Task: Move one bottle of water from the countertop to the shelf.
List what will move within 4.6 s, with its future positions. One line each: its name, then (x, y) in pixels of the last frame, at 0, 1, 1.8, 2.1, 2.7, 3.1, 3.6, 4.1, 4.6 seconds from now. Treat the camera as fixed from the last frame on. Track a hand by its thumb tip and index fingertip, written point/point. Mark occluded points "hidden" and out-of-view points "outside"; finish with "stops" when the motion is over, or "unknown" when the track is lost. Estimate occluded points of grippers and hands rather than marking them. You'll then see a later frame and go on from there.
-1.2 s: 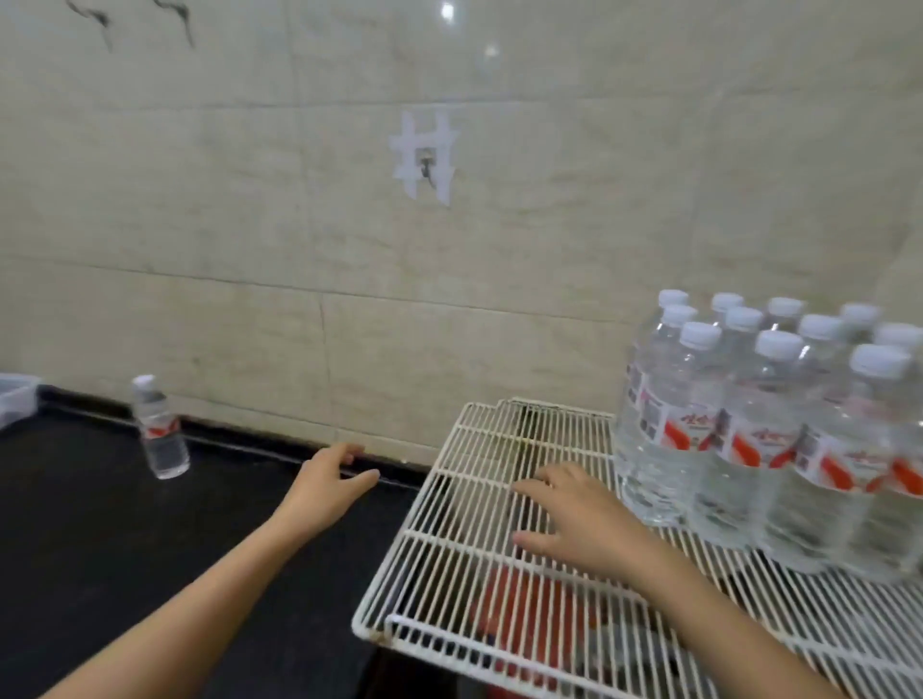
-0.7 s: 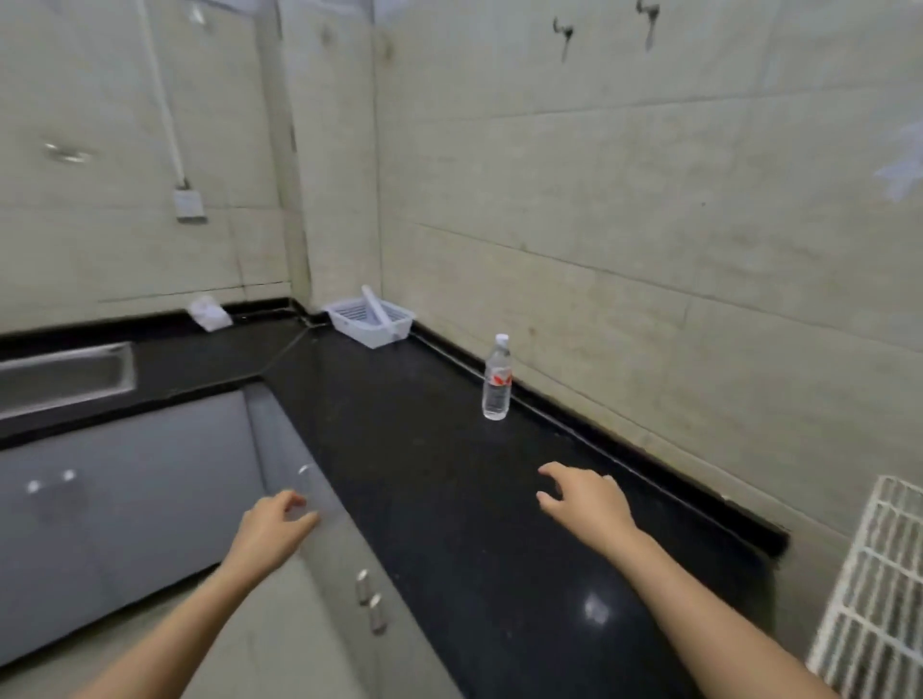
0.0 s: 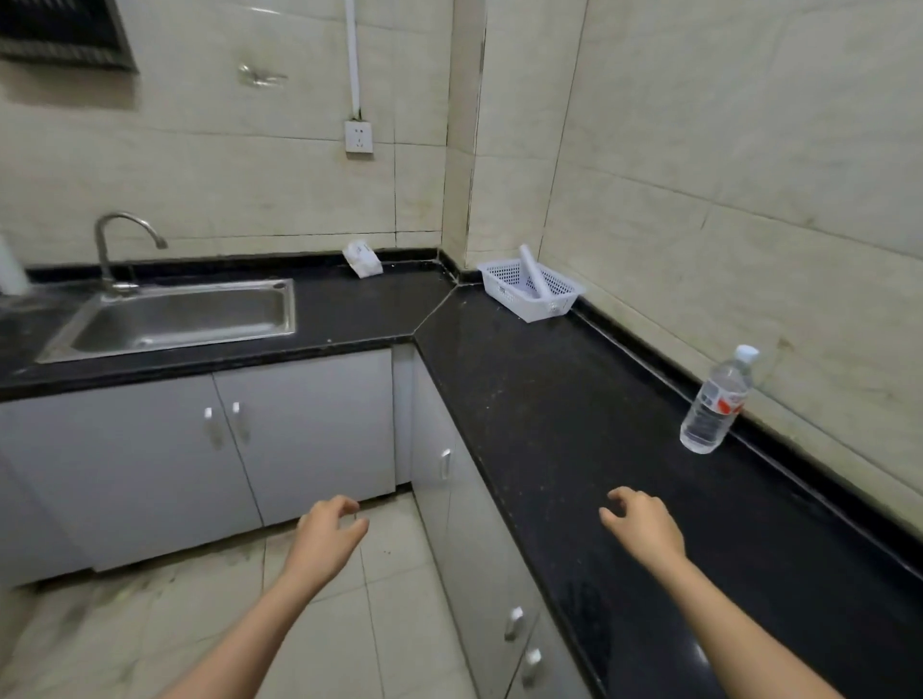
clear water bottle with red label: (718, 402) (718, 402) (720, 408) (706, 439) outside hidden hidden hidden hidden
left hand: (363, 520)/(355, 511) (558, 396)/(561, 387) (569, 410)/(565, 418) (567, 414)/(565, 417) outside unknown
right hand: (602, 507)/(610, 495) (680, 409)/(701, 422) (690, 398)/(734, 406) (679, 426)/(729, 433) outside unknown

